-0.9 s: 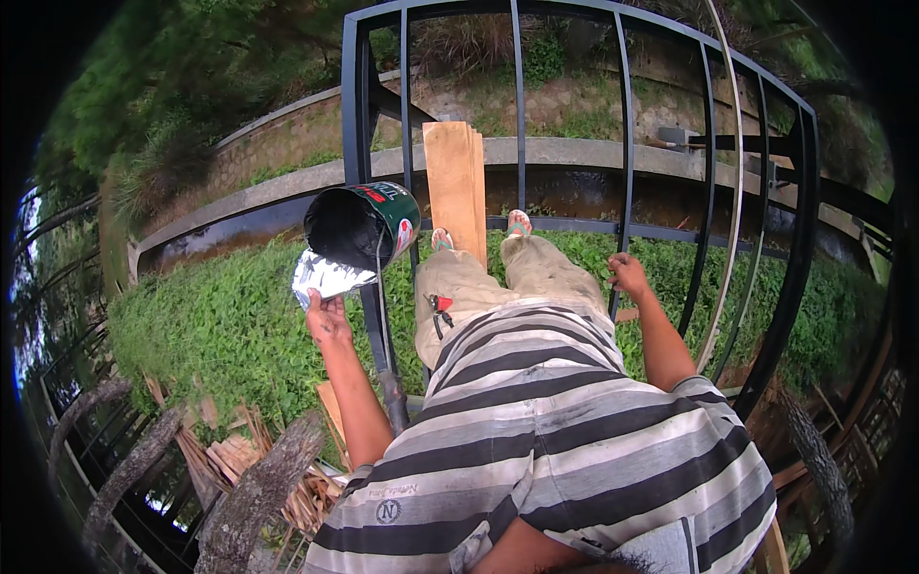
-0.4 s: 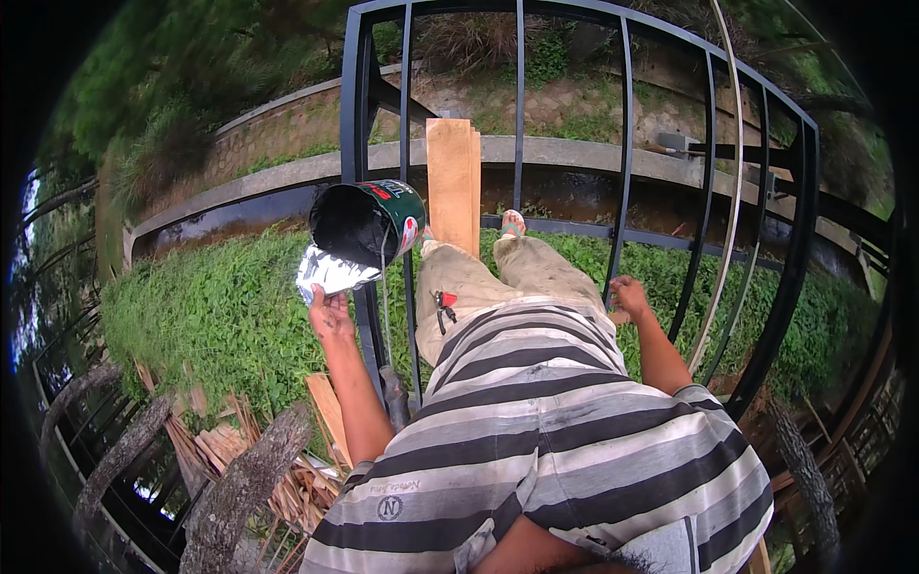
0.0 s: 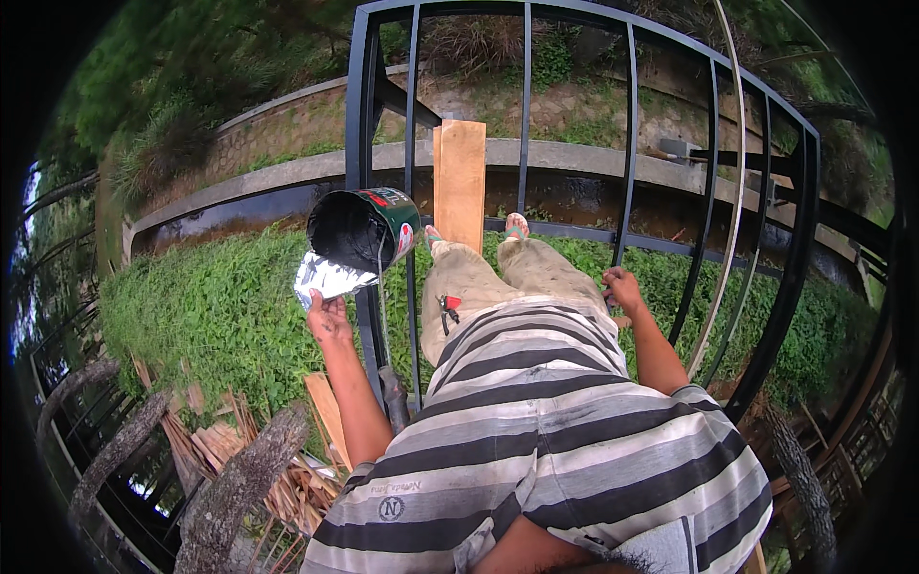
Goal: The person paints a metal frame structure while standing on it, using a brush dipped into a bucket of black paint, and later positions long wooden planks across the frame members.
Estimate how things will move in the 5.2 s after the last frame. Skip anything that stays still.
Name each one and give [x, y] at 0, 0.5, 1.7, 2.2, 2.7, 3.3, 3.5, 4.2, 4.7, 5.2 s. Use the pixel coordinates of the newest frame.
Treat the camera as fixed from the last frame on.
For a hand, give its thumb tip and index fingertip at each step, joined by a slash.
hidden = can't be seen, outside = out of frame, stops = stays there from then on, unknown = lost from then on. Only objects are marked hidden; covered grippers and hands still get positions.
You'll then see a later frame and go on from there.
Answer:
green paint can with foil flap: [363, 230] [364, 240] [359, 230] [368, 212] [359, 221] [378, 228] [380, 220] [360, 223] [366, 237] [368, 230]
paint roller with gray handle: [388, 364] [395, 376] [381, 365] [381, 352] [375, 358] [400, 352] [403, 344] [396, 348] [407, 358] [391, 340]
left hand: [309, 289]/[319, 287] [313, 301]/[322, 298] [304, 291]/[314, 289] [309, 272]/[319, 270] [304, 286]/[313, 282] [327, 280]/[337, 278] [327, 277]/[337, 274] [315, 283]/[326, 280] [324, 296]/[333, 294] [318, 281]/[328, 280]
right hand: [607, 274]/[605, 274] [612, 265]/[609, 266] [612, 270]/[609, 268] [615, 291]/[612, 289] [624, 279]/[622, 277] [634, 289]/[632, 286] [633, 284]/[631, 282] [619, 282]/[616, 279] [615, 268]/[614, 267] [577, 261]/[578, 256]

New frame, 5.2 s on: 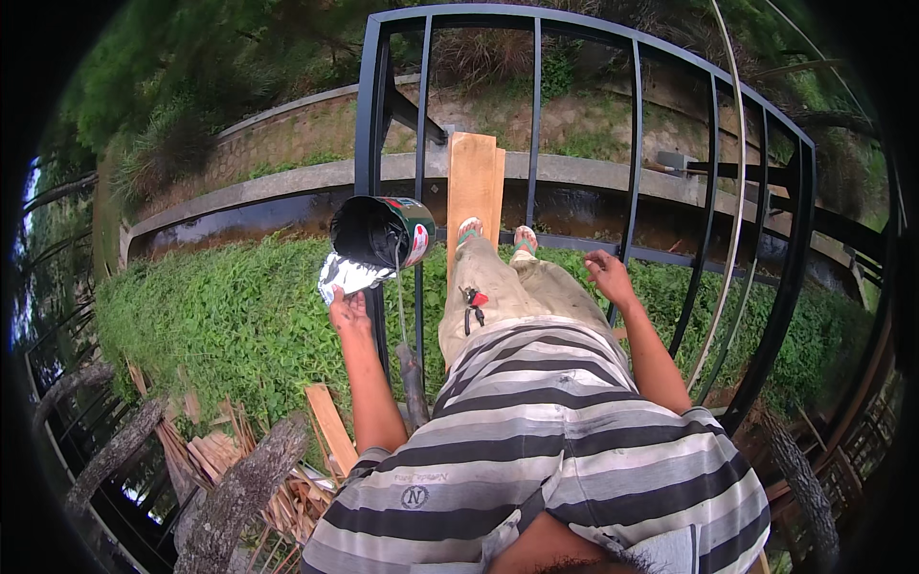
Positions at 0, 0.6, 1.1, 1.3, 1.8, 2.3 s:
green paint can with foil flap: [382, 234] [380, 214] [381, 219] [382, 225] [382, 216] [396, 185]
paint roller with gray handle: [404, 344] [396, 305] [413, 307] [416, 305] [398, 289] [360, 263]
left hand: [331, 284]/[340, 284] [332, 253]/[338, 254] [340, 257]/[347, 258] [342, 262]/[348, 264] [337, 240]/[342, 243] [329, 202]/[338, 197]
right hand: [589, 264]/[589, 260] [549, 350]/[547, 335] [544, 360]/[540, 347] [545, 359]/[540, 346] [512, 364]/[516, 350] [519, 394]/[529, 384]

